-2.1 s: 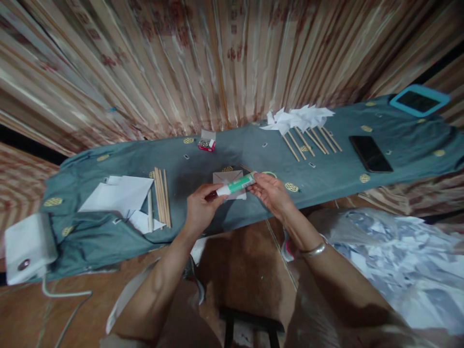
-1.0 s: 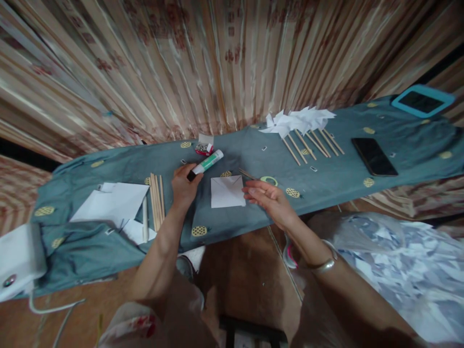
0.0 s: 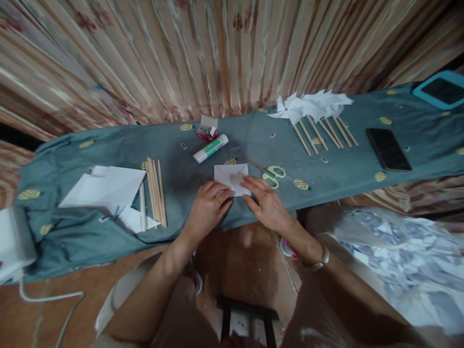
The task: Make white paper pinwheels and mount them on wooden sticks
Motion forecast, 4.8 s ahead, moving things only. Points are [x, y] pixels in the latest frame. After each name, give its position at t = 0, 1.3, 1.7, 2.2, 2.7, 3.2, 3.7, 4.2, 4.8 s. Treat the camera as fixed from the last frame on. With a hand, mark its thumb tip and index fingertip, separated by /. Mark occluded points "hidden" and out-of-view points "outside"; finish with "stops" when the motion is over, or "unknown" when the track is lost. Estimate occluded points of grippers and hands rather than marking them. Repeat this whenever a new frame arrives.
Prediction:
white pinwheel paper: [232, 180] [228, 188] [227, 188] [229, 189] [234, 190] stops
left hand: [231, 199]/[233, 193] [231, 210]/[234, 209] [234, 211]/[235, 208] [238, 211]/[238, 208] [239, 211]/[242, 207] [239, 212]/[242, 207] [237, 206]/[240, 196] [232, 199]/[236, 189] [239, 207]/[240, 208]
right hand: [245, 195]/[237, 185] [242, 201]/[240, 200] [240, 200]/[241, 200] [247, 203]/[242, 202] [259, 209]/[241, 206] [264, 214]/[254, 219] [268, 207]/[249, 202] [262, 214]/[248, 218] [272, 202]/[259, 205]

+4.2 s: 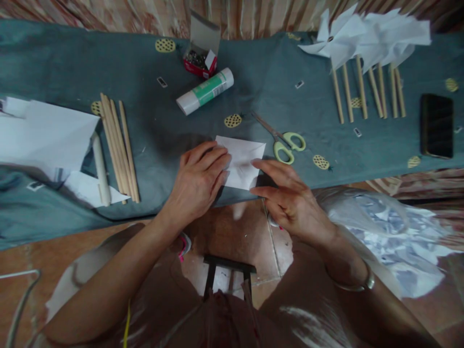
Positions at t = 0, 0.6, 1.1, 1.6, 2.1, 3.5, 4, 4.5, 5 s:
left hand: [229, 173]/[236, 160] [237, 185]/[238, 185] [234, 191]/[238, 190] [235, 192]/[239, 190] [236, 190]/[241, 183] [234, 188]/[241, 186] [235, 189]/[240, 187] [234, 188]/[238, 185] [215, 171]/[225, 166]
right hand: [266, 197]/[248, 200] [283, 183]/[265, 185] [269, 191]/[248, 190] [248, 190]/[245, 190] [246, 179]/[243, 181] [249, 177]/[235, 174] [244, 184]/[231, 175] [257, 183]/[239, 165] [261, 179]/[250, 161]

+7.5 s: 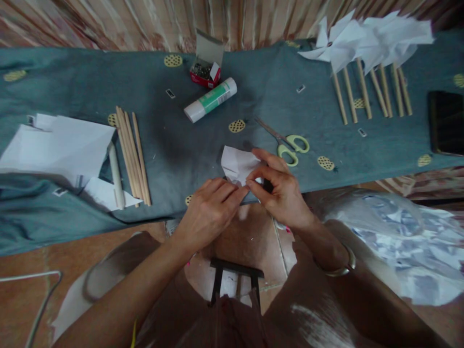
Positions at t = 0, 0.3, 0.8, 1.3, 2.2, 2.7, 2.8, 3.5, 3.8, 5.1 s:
left hand: [241, 199]/[248, 190] [241, 198]/[246, 193] [240, 198]/[246, 193] [239, 194]/[246, 192] stops
right hand: [250, 182]/[247, 184] [247, 179]/[245, 182] [247, 181]/[245, 180] [247, 181]/[245, 182] [248, 184]/[250, 181] [249, 183]/[248, 183] [249, 184]/[249, 183] [248, 187]/[248, 183] [248, 186]/[243, 178] [260, 172]/[249, 152]

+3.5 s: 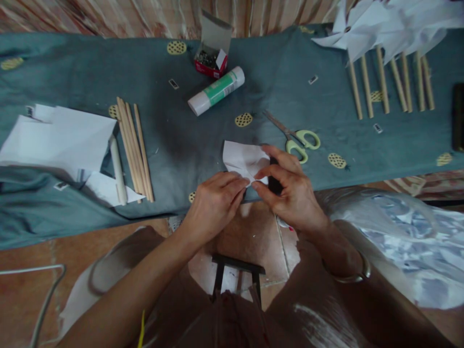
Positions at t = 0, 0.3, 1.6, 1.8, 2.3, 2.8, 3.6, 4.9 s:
white pinwheel paper: [246, 164] [246, 165] [246, 165] [246, 164] [243, 172] [243, 170] [243, 179] [240, 175]
left hand: [245, 187]/[251, 184] [246, 187]/[251, 184] [244, 189]/[249, 184] [237, 187]/[246, 181] [243, 196]/[240, 186] [238, 194]/[237, 195] [236, 202]/[237, 199] [239, 203]/[247, 197]
right hand: [254, 184]/[254, 180] [255, 184]/[249, 174] [268, 169]/[256, 147] [267, 163]/[257, 145] [267, 179]/[256, 167] [269, 193]/[257, 174] [255, 189]/[249, 191] [248, 183]/[246, 186]

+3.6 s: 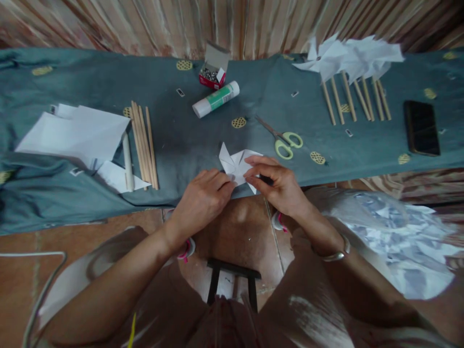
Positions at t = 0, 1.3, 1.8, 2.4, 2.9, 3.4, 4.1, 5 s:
left hand: [232, 189]/[233, 188] [235, 190]/[241, 186] [235, 189]/[241, 185] [234, 189]/[241, 186] [237, 190]/[240, 186] [232, 183]/[236, 182] [248, 195]/[244, 182] [238, 188]/[238, 188]
right hand: [248, 179]/[244, 181] [243, 175]/[240, 177] [243, 174]/[241, 176] [243, 174]/[235, 174] [241, 181]/[232, 176] [263, 169]/[250, 160] [266, 172]/[253, 167] [262, 182]/[258, 178]

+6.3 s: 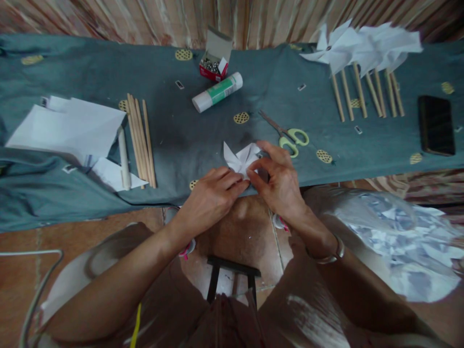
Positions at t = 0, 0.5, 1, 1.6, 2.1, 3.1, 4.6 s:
right hand: [251, 170]/[246, 174] [250, 170]/[246, 172] [250, 170]/[245, 171] [251, 179]/[240, 172] [261, 176]/[243, 165] [257, 177]/[241, 165] [255, 177]/[239, 166]

